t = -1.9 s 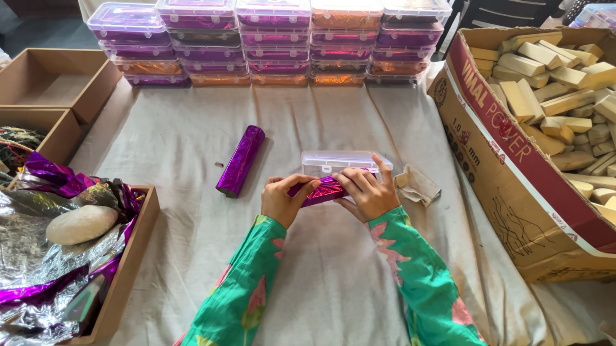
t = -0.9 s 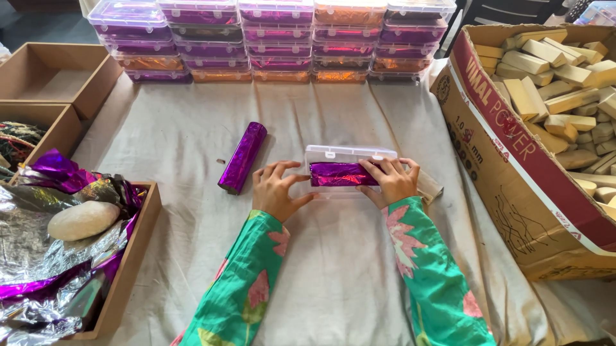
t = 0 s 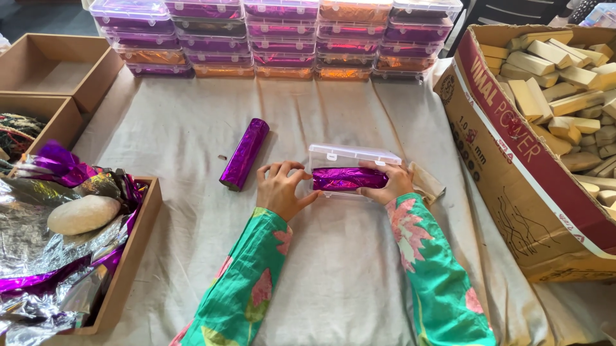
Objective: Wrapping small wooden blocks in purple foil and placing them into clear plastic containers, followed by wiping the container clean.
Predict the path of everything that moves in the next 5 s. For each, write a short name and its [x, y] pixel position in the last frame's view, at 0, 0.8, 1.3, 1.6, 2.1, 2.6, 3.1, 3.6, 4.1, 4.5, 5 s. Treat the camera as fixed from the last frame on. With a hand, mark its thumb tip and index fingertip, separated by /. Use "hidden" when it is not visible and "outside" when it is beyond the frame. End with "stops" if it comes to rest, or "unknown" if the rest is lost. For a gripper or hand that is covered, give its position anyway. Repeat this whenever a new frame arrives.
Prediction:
purple foil-wrapped block: [244, 154] [244, 154] [244, 154] [244, 154] [244, 154] [246, 153] [270, 142] [340, 154] [355, 166] stops
left hand: [318, 193]/[307, 177] [318, 195]/[306, 181] [321, 197]/[306, 187] [323, 196]/[303, 188] [316, 191]/[299, 175] [251, 172]/[230, 151] [257, 150]/[256, 151] [305, 167]/[322, 169] [331, 182]/[333, 168] [339, 188]/[334, 171] [351, 195]/[342, 169]
right hand: [358, 193]/[363, 163] [357, 193]/[356, 169] [358, 189]/[355, 168] [369, 176]/[374, 164] [377, 163]/[377, 147] [356, 175]/[366, 149] [358, 178]/[357, 172] [362, 173]/[383, 138] [369, 168]/[377, 147] [360, 174]/[370, 148] [357, 171]/[371, 155]

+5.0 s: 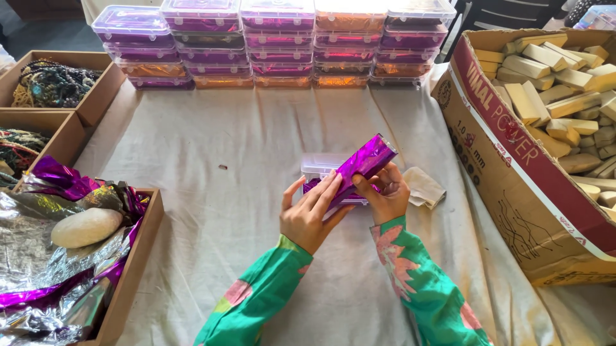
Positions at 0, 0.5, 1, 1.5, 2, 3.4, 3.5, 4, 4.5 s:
purple foil-wrapped block: [353, 173] [352, 174] [357, 190] [338, 181] [314, 164] [336, 180] [339, 174] [345, 175] [344, 180]
left hand: [349, 203]/[340, 177] [343, 201]/[334, 173] [348, 208]/[348, 187] [334, 201]/[330, 179] [309, 178]/[309, 169] [325, 196]/[327, 180] [329, 185]/[331, 170] [333, 179]/[336, 167] [338, 180]/[336, 169]
right hand: [356, 178]/[369, 162] [368, 174]/[376, 150] [371, 176]/[377, 153] [404, 169]/[403, 152] [384, 178]/[382, 157] [379, 164]/[384, 161] [379, 164]/[385, 162] [379, 167]/[381, 164] [383, 164]/[382, 162]

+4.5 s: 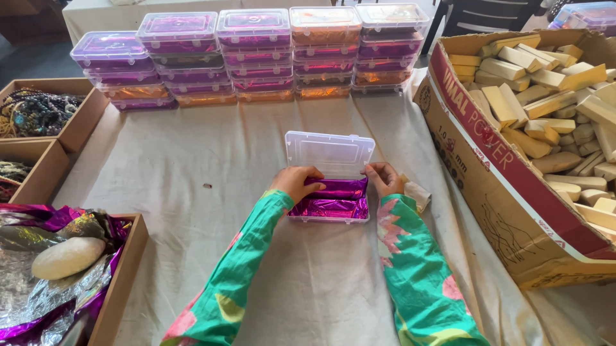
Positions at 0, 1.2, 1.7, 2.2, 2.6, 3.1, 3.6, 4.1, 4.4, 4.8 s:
purple foil-wrapped block: [328, 208] [328, 208] [328, 208] [328, 208] [320, 218] [315, 203] [316, 200] [312, 201] hidden hidden
purple foil-wrapped block: [330, 188] [327, 186] [329, 188] [329, 188] [325, 186] [323, 181] [323, 180] [321, 179] hidden hidden
clear plastic hinged container: [329, 187] [329, 188] [329, 185] [331, 199] [325, 196] [323, 190] [323, 189] [320, 189] stops
small off-white wiping cloth: [417, 195] [417, 195] [417, 195] [417, 195] [417, 195] [417, 195] [393, 188] [372, 150] [334, 190] [334, 190]
left hand: [324, 188]/[321, 178] [295, 187]/[279, 171] [285, 175]/[286, 168] [301, 189]/[291, 176] [319, 212]/[308, 182] [320, 222]/[314, 184] [317, 219]/[314, 184] [316, 219]/[310, 183] [317, 221]/[307, 181] [315, 218]/[301, 179]
right hand: [369, 169]/[368, 167] [361, 182]/[367, 157] [366, 179]/[366, 162] [358, 184]/[359, 170] [351, 194]/[344, 179] [344, 219]/[343, 174] [383, 211]/[392, 172] [372, 168]/[376, 157] [401, 77]/[396, 74] [340, 166]/[336, 154]

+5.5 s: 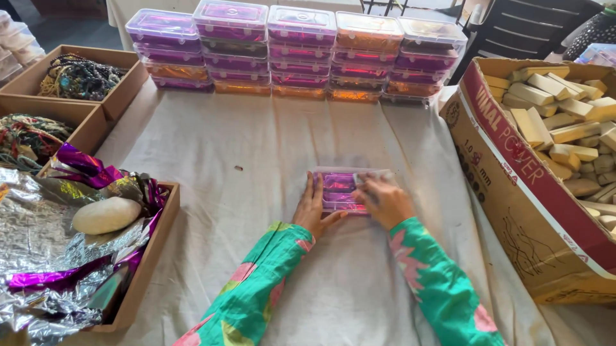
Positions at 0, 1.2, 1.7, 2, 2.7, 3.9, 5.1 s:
small off-white wiping cloth: [375, 185] [344, 197] [345, 196] [373, 186] [347, 198] [351, 188] [368, 186]
left hand: [345, 214]/[317, 173] [325, 216]/[317, 174] [322, 209]/[313, 171] [344, 216]/[314, 172] [330, 208]/[317, 172] [340, 216]/[315, 170] [342, 216]/[320, 170]
right hand: [357, 195]/[358, 184] [316, 242]/[325, 185] [318, 243]/[324, 186] [343, 222]/[359, 171] [318, 251]/[326, 188] [333, 227]/[336, 178] [343, 220]/[356, 172]

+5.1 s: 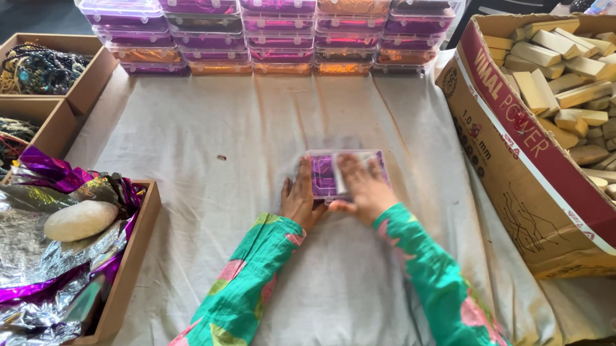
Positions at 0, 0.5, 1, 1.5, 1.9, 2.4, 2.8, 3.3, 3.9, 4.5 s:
small off-white wiping cloth: [356, 171] [340, 180] [334, 165] [338, 192] [373, 189] [334, 168] [369, 163] [351, 168] [365, 162] [372, 164]
left hand: [330, 204]/[304, 159] [330, 209]/[306, 163] [331, 205]/[314, 166] [322, 201]/[304, 161] [333, 206]/[308, 163] [325, 203]/[305, 162] stops
right hand: [331, 209]/[342, 158] [324, 223]/[324, 170] [310, 196]/[316, 154] [314, 247]/[315, 185] [346, 239]/[359, 174] [311, 199]/[318, 156] [338, 192]/[356, 146] [332, 197]/[334, 160] [339, 191]/[351, 146] [349, 185]/[360, 147]

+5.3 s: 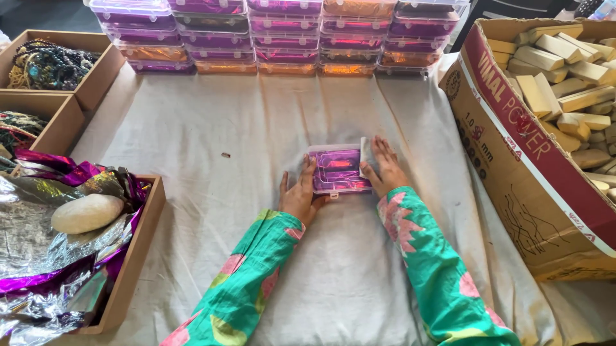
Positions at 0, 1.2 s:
small off-white wiping cloth: [372, 157] [336, 172]
right hand: [362, 163]/[375, 138] [321, 194]/[324, 162]

